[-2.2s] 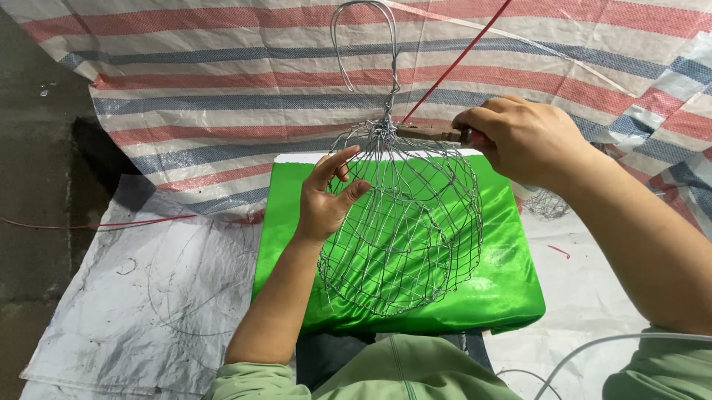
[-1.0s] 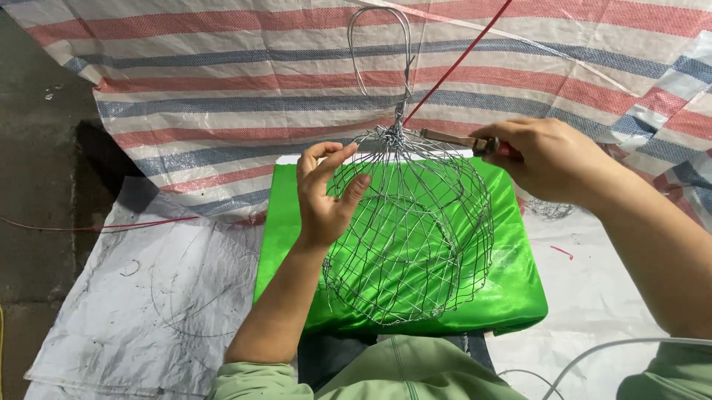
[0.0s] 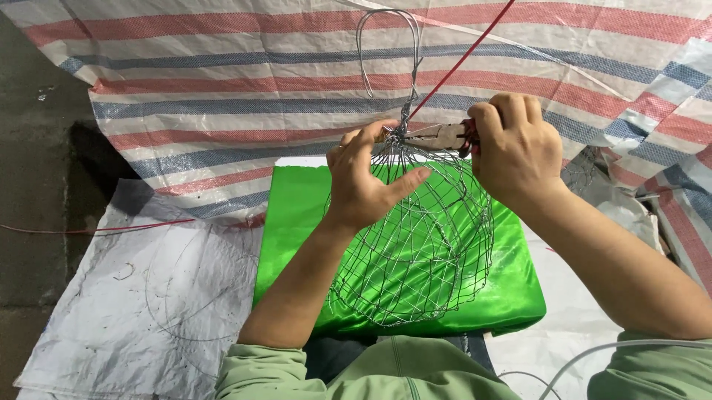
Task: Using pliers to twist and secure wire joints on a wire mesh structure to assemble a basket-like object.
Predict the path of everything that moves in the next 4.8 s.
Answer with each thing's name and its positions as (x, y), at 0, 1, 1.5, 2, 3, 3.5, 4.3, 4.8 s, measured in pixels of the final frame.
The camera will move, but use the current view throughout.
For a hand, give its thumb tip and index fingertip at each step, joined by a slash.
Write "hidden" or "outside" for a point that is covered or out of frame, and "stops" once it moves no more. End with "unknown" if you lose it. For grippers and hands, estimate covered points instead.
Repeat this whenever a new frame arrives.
red and black handled pliers: (468, 137) (489, 142) (479, 151) (477, 161) (472, 162) (485, 158) (468, 129) (460, 128)
left hand: (422, 174)/(392, 122) (428, 171)/(397, 130) (427, 174)/(396, 132) (429, 175)/(393, 132) (430, 171)/(392, 130) (408, 144)/(398, 117) (407, 127)/(407, 117) (396, 123)/(402, 112)
right hand: (482, 134)/(478, 113) (485, 159)/(475, 120) (495, 171)/(476, 111) (484, 188)/(474, 138) (478, 187)/(489, 154) (490, 183)/(483, 139) (483, 136)/(461, 97) (495, 133)/(457, 105)

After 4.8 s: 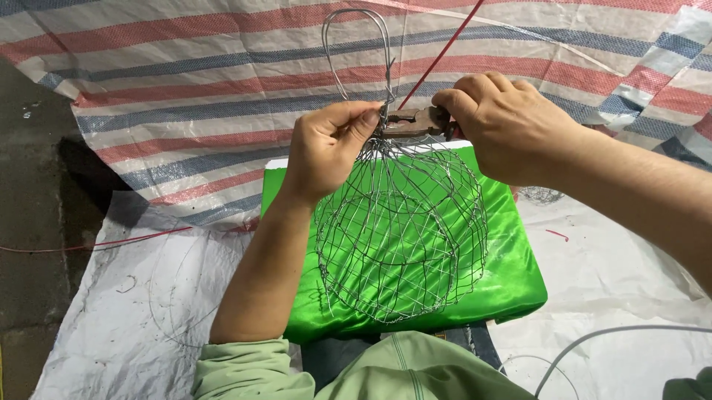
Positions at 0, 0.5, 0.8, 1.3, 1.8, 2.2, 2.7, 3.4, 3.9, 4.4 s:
red and black handled pliers: (445, 121) (446, 123) (446, 124) (440, 122) (443, 121) (445, 121) (457, 120) (453, 111) (446, 110) (446, 105)
left hand: (375, 122)/(382, 110) (372, 128)/(380, 107) (379, 141)/(353, 78) (401, 172)/(366, 99) (405, 170)/(385, 106) (402, 171)/(383, 107) (403, 175)/(382, 110) (389, 122)/(397, 114) (381, 113)/(399, 111) (380, 113)/(397, 111)
right hand: (481, 124)/(441, 97) (459, 123)/(453, 107) (461, 120)/(459, 110) (481, 125)/(438, 105) (478, 118)/(450, 108) (467, 120)/(449, 104) (489, 124)/(453, 105) (461, 118)/(431, 85) (434, 128)/(433, 99) (440, 110)/(441, 98)

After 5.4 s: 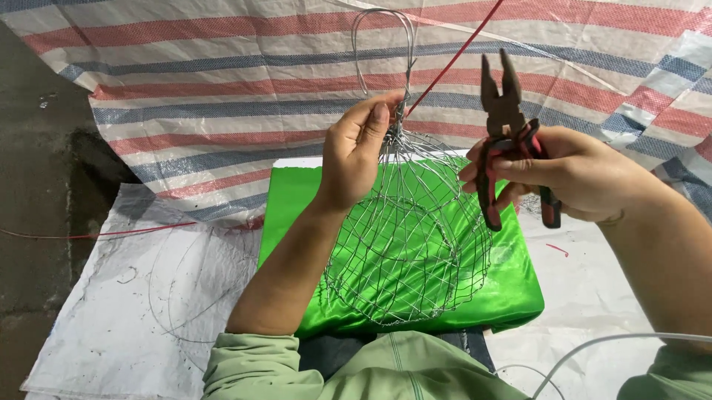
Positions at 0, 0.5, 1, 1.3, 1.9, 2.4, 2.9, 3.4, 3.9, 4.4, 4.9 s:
red and black handled pliers: (512, 140) (399, 189) (394, 184) (389, 183) (393, 187) (392, 208) (392, 185) (390, 185) (391, 185) (397, 180) (393, 202)
left hand: (385, 113)/(400, 97) (367, 109)/(399, 104) (366, 111)/(402, 109) (378, 110)/(402, 108) (385, 108)/(411, 109) (375, 136)/(401, 103) (391, 111)/(407, 135) (383, 119)/(404, 115) (376, 104)/(401, 102) (351, 89)/(362, 94) (405, 21)/(384, 17)
right hand: (493, 173)/(467, 174) (393, 199)/(360, 187) (390, 192)/(355, 180) (385, 181)/(354, 177) (389, 175)/(364, 179) (382, 220)/(354, 196) (382, 195)/(351, 166) (384, 176)/(356, 170) (371, 188)/(361, 173) (381, 184)/(371, 169) (390, 229)/(355, 198)

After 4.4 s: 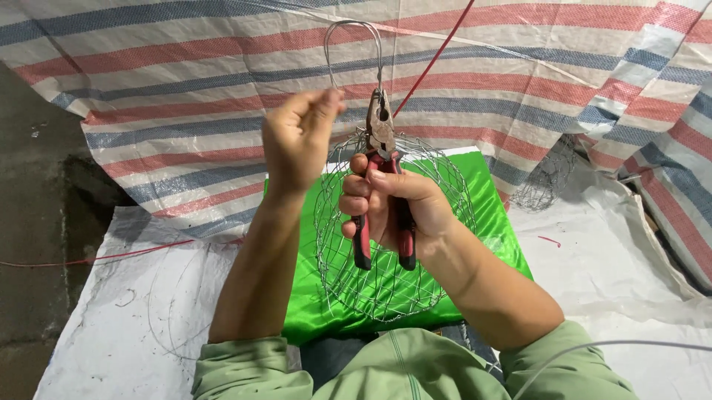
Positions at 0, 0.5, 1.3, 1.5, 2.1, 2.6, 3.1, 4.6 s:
red and black handled pliers: (382, 170) (380, 190) (461, 130) (458, 112) (446, 90) (440, 105) (439, 107) (453, 107)
left hand: (333, 88)/(344, 94) (377, 24)/(358, 22) (389, 65)/(369, 19) (388, 87)/(373, 39) (382, 87)/(369, 49) (390, 44)/(368, 46) (395, 39)/(371, 46) (339, 34)/(306, 7)
right hand: (367, 174)/(357, 162) (378, 214)/(344, 190) (450, 150)/(438, 127) (460, 123)/(442, 92) (453, 96)/(429, 67) (440, 120)/(424, 96) (437, 125)/(428, 112) (446, 128)/(456, 123)

